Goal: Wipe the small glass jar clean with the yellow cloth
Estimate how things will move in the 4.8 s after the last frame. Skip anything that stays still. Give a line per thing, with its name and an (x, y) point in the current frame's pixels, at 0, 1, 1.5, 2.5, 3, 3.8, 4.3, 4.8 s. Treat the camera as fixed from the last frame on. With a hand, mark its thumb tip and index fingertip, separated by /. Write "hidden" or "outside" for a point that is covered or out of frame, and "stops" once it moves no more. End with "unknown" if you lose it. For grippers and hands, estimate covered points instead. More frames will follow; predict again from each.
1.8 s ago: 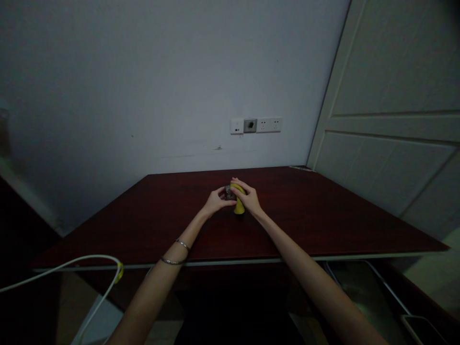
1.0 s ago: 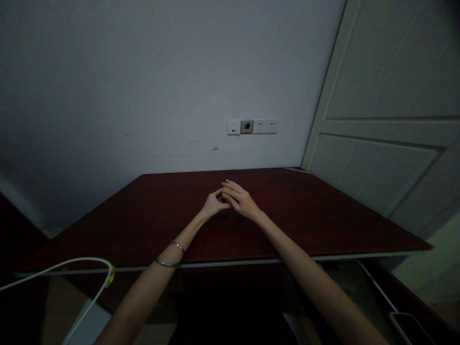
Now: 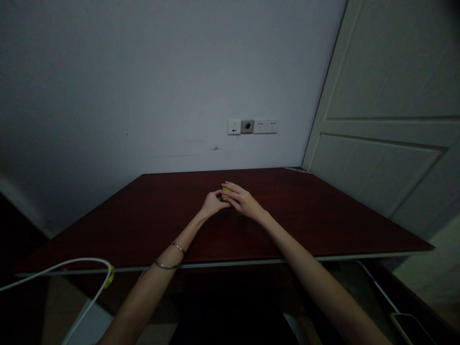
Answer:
small glass jar: (221, 197) (230, 197) (231, 199) (228, 195) (228, 196) (228, 198) (224, 198) (228, 198)
yellow cloth: (226, 193) (238, 203) (241, 201) (237, 198) (238, 197) (236, 201) (233, 198) (237, 202)
left hand: (232, 204)/(230, 196) (235, 208)/(233, 192) (235, 210)/(233, 192) (227, 195)/(231, 197) (234, 208)/(228, 190) stops
right hand: (227, 201)/(219, 193) (235, 187)/(229, 184) (235, 184)/(230, 184) (227, 205)/(232, 179) (230, 195)/(233, 180) (232, 191)/(226, 184) (226, 188)/(221, 183) (232, 185)/(226, 181)

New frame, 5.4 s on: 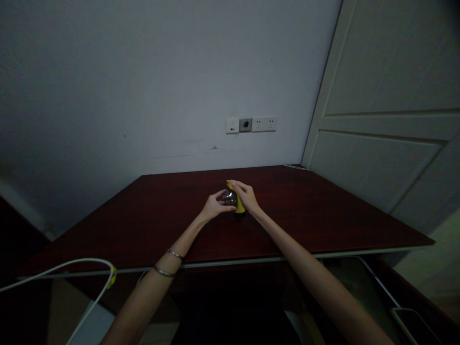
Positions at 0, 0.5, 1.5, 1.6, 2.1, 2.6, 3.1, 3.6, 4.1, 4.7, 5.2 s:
left hand: (235, 210)/(231, 191) (233, 204)/(230, 192) (233, 205)/(231, 195) (233, 204)/(230, 193) (230, 198)/(229, 194) (224, 193)/(229, 200) (232, 206)/(226, 186) (231, 204)/(222, 186) (234, 209)/(228, 188) stops
right hand: (234, 184)/(228, 181) (232, 188)/(227, 182) (228, 194)/(221, 189) (231, 187)/(224, 182) (231, 199)/(229, 180) (225, 203)/(230, 178) (228, 193)/(232, 181) (231, 191)/(229, 180) (235, 186)/(230, 182) (225, 190)/(221, 187) (228, 187)/(223, 185)

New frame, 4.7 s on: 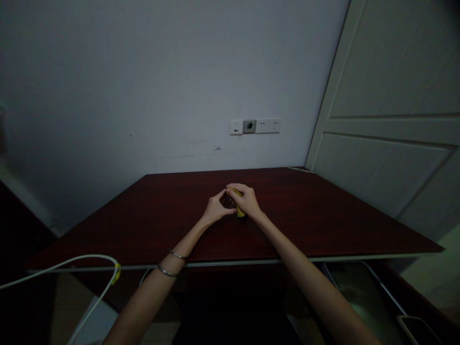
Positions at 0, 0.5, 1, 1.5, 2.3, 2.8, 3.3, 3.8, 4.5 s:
small glass jar: (229, 200) (229, 200) (227, 196) (227, 194) (226, 197) (226, 199) (227, 199) (227, 194) (232, 191)
yellow cloth: (239, 203) (239, 205) (236, 201) (237, 200) (242, 203) (230, 188) (240, 204) (238, 197) (241, 192)
left hand: (236, 210)/(231, 190) (236, 209)/(231, 190) (234, 203)/(227, 189) (232, 200)/(229, 190) (235, 204)/(231, 191) (234, 205)/(231, 194) (235, 206)/(230, 192) (233, 198)/(231, 192) (233, 201)/(229, 186)
right hand: (229, 191)/(225, 188) (232, 188)/(227, 186) (231, 184)/(227, 182) (234, 185)/(230, 180) (232, 196)/(227, 190) (228, 192)/(222, 189) (229, 192)/(224, 189) (234, 198)/(232, 180) (230, 200)/(238, 177)

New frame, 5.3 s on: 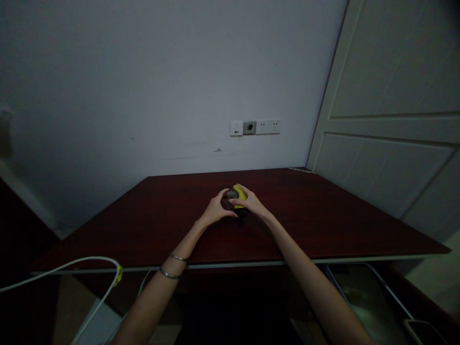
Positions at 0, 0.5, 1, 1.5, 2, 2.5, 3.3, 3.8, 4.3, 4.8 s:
right hand: (231, 201)/(235, 184) (234, 196)/(230, 188) (231, 199)/(227, 193) (233, 200)/(226, 193) (237, 194)/(232, 188) (234, 193)/(230, 188) (236, 197)/(230, 190) (234, 193)/(228, 187) (231, 193)/(225, 189) (239, 191)/(234, 186)

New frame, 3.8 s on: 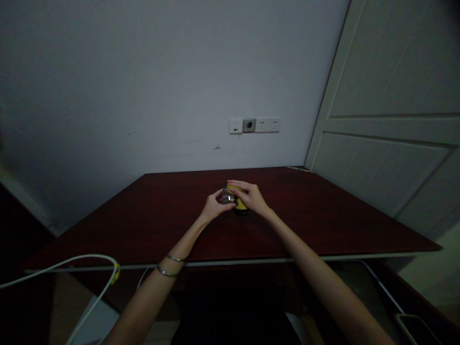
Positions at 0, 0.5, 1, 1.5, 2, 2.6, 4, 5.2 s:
left hand: (235, 205)/(231, 191) (235, 207)/(232, 193) (236, 207)/(229, 190) (236, 206)/(232, 192) (231, 196)/(230, 193) (231, 202)/(221, 181) (236, 207)/(226, 186) (234, 211)/(230, 188)
right hand: (232, 191)/(226, 185) (230, 191)/(224, 187) (237, 189)/(233, 184) (237, 187)/(233, 182) (228, 207)/(231, 182) (235, 193)/(238, 183) (235, 194)/(233, 186) (237, 189)/(232, 187)

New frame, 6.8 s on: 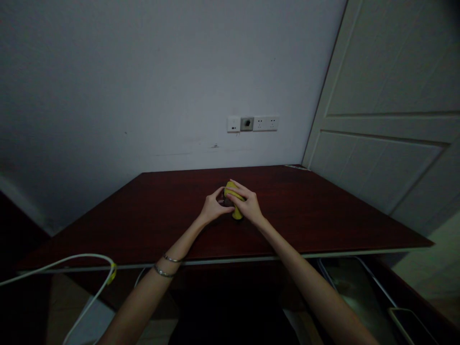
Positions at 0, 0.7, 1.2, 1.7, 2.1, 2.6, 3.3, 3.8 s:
right hand: (229, 196)/(226, 188) (226, 191)/(221, 185) (227, 194)/(222, 188) (227, 196)/(222, 189) (233, 193)/(230, 185) (234, 193)/(231, 186) (233, 190)/(229, 186) (237, 193)/(235, 183)

